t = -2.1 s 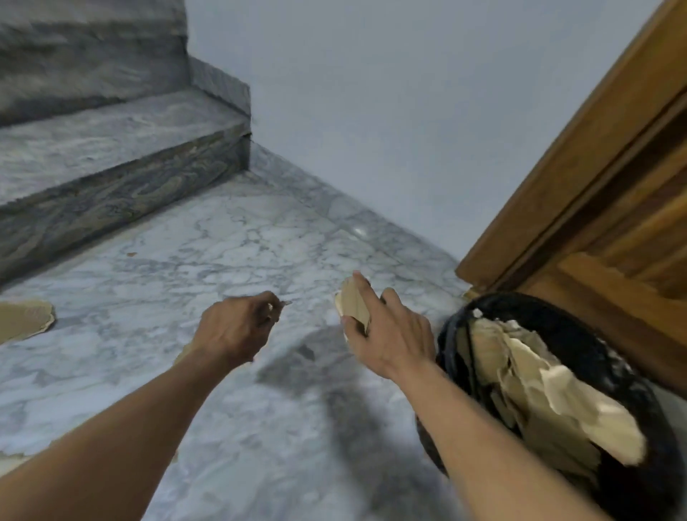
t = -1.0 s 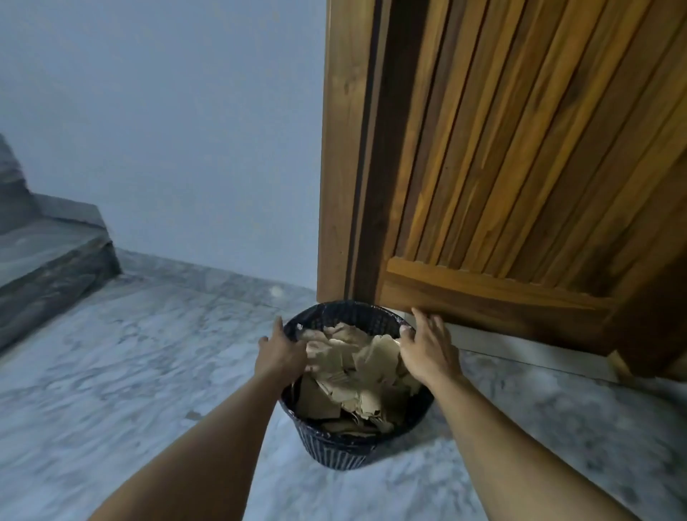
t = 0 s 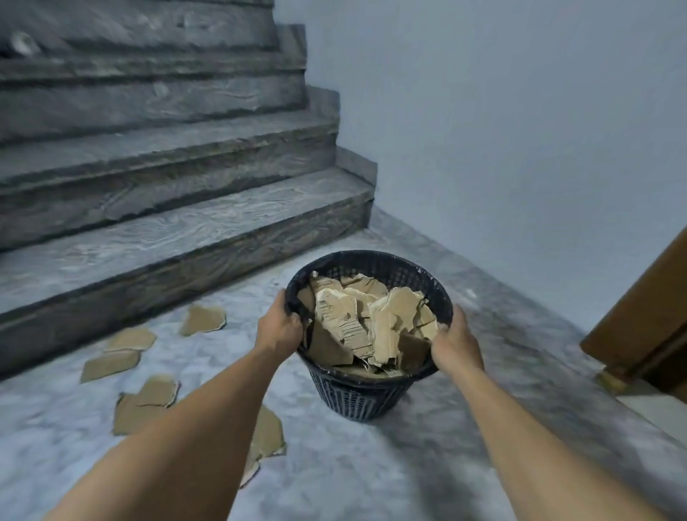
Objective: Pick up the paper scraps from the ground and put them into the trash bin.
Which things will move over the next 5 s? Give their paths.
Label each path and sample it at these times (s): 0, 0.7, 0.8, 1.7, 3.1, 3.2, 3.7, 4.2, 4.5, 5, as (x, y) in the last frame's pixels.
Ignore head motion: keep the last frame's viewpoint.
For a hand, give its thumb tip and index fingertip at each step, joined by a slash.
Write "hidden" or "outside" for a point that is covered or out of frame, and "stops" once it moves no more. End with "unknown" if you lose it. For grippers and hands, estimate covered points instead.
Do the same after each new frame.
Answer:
black mesh trash bin: (367, 331) (320, 352) stops
pile of torn cardboard scraps: (261, 438) (261, 438) (261, 438) (261, 438) (210, 399) (211, 396) (229, 419) (240, 365) (294, 271) (356, 301)
left hand: (289, 317)/(295, 293) (241, 325)/(228, 307) (194, 353)/(189, 336) outside (172, 430)/(137, 394) (173, 432)/(142, 394) (180, 448)/(169, 407) (178, 377)/(171, 347) (246, 279)/(239, 249) (338, 276)/(335, 271)
right hand: (448, 330)/(454, 303) (343, 297)/(361, 264) (305, 323)/(318, 288) outside/(227, 504) (163, 427)/(187, 372) (168, 418)/(188, 365) (193, 400)/(212, 369) (209, 337)/(236, 309) (282, 241)/(308, 217) (385, 251)/(394, 241)

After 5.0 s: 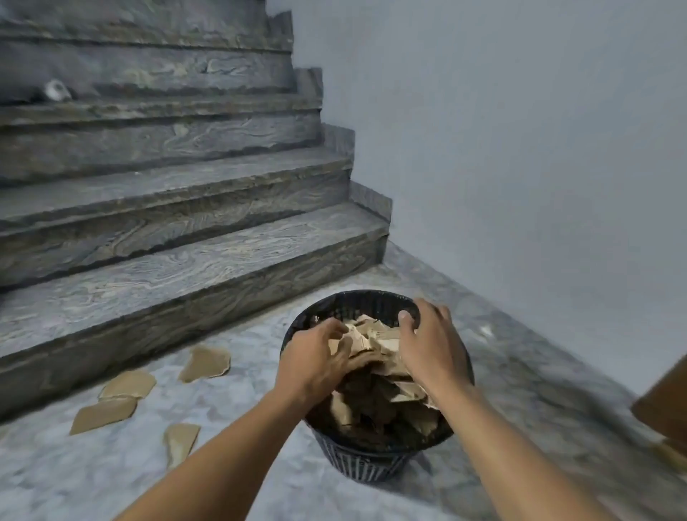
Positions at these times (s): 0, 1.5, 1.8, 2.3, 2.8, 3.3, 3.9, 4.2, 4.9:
pair of small cardboard scraps: (115, 401) (115, 401) (119, 404) (128, 399) (128, 400) (125, 399) (127, 398) (127, 399) (106, 412)
broad torn cardboard scraps: (205, 363) (205, 363) (205, 363) (195, 350) (198, 357) (198, 369) (190, 381) (182, 390) (147, 414)
left hand: (352, 335)/(348, 327) (132, 416)/(130, 384) (131, 413)/(125, 400) (141, 398)/(131, 381) (143, 398)/(127, 390) (137, 390)/(126, 389) (139, 391)/(124, 391) (138, 392)/(132, 376) (120, 399)/(103, 405)
right hand: (405, 307)/(415, 293) (149, 427)/(184, 403) (156, 388)/(200, 356) (176, 369)/(205, 350) (176, 369)/(211, 343) (177, 376)/(210, 361) (167, 391)/(202, 367) (161, 399)/(199, 359) (126, 428)/(171, 387)

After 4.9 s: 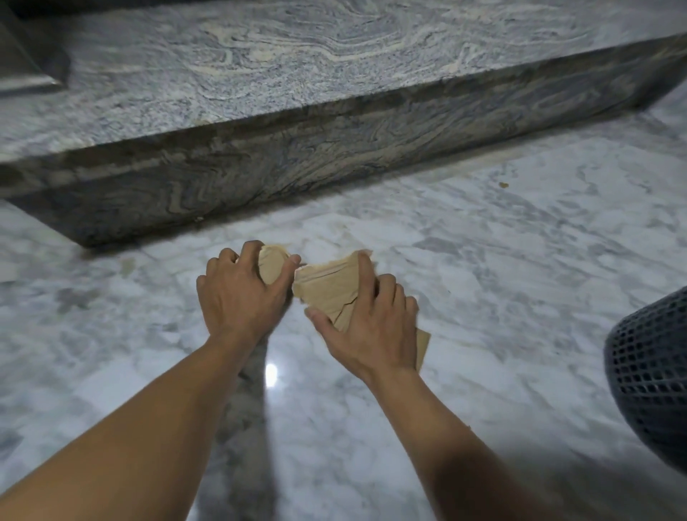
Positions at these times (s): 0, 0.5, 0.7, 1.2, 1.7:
pair of small cardboard scraps: (269, 265) (230, 283) (231, 284) (191, 312) (189, 313)
broad torn cardboard scraps: (333, 284) (332, 290) (320, 286) (281, 351) (303, 306)
left hand: (295, 254)/(262, 254) (255, 272)/(224, 270) (255, 273)/(225, 269) (215, 299)/(184, 294) (213, 300)/(183, 298)
right hand: (315, 304)/(370, 254) (309, 318)/(346, 275) (313, 315)/(323, 277) (267, 394)/(308, 343) (301, 356)/(316, 318)

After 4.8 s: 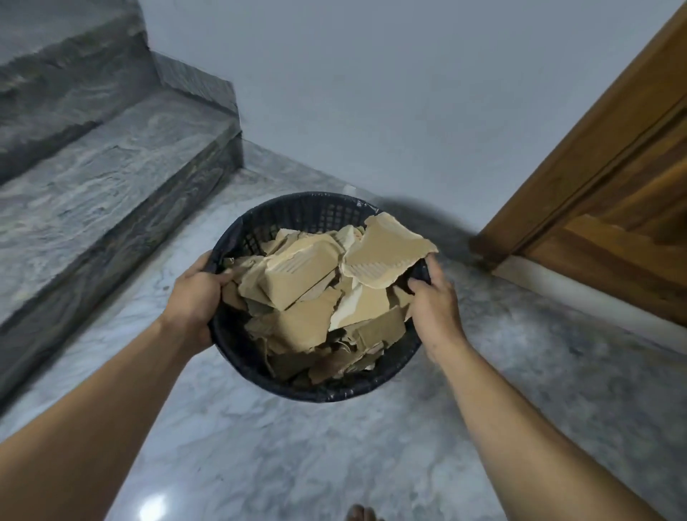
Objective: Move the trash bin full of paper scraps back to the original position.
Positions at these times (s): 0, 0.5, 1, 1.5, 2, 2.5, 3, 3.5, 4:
black mesh trash bin: (320, 298) outside hidden hidden hidden hidden hidden hidden hidden

